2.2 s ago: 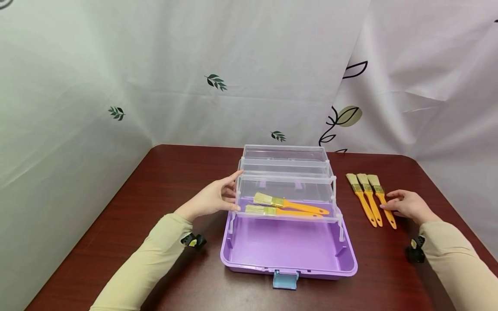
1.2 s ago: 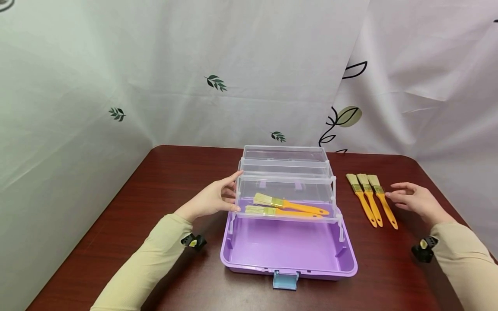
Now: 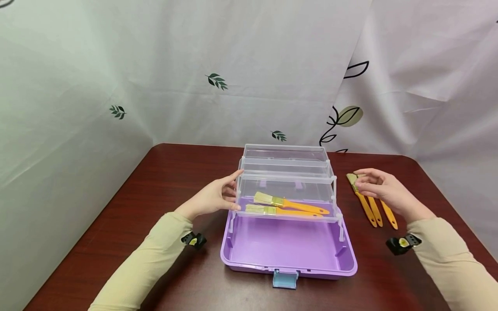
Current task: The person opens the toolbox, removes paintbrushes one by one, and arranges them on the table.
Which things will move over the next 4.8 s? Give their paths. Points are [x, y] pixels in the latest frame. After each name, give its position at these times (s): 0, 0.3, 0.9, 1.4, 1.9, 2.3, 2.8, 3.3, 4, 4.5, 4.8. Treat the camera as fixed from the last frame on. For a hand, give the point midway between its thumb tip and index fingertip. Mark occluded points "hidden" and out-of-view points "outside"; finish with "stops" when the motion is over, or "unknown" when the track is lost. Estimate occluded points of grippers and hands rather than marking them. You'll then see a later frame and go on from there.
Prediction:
right hand: [356, 181] [342, 181] [316, 183] [295, 191] [287, 201] [287, 203] [289, 203] [288, 205] [288, 204] [288, 204] [286, 200]

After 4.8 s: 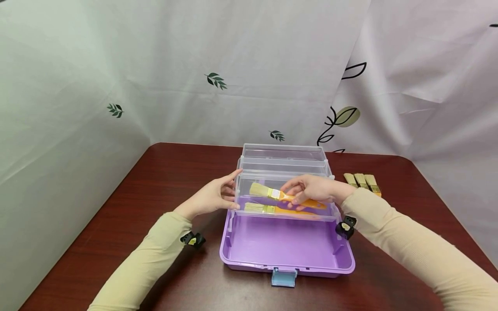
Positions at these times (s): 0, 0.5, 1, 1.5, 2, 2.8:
yellow-handled paintbrush: [287, 197] [288, 194] [290, 191] [294, 193] [303, 194] [322, 184]
right hand: [285, 199] [285, 198] [286, 195] [289, 196] [299, 199] [318, 184]

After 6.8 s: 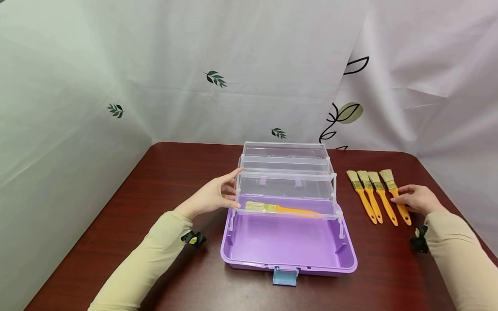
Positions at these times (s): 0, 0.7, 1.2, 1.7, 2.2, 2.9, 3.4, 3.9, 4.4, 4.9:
right hand: [397, 198] [396, 198] [395, 197] [395, 194] [393, 187] [375, 188] [358, 188] [346, 183] [318, 181] [287, 197]

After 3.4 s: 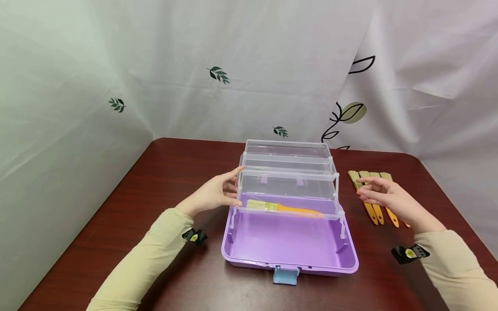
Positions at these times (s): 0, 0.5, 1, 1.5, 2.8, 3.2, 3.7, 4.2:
right hand: [361, 189] [348, 183] [321, 181] [289, 197] [282, 207] [285, 210] [286, 210] [292, 206]

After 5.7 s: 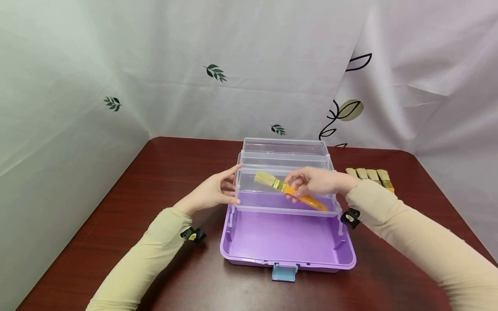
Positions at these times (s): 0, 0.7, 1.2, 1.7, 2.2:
yellow-handled paintbrush: [290, 190] [295, 176] [301, 171] [310, 175] [333, 173]
right hand: [289, 194] [292, 180] [298, 173] [307, 175] [329, 173]

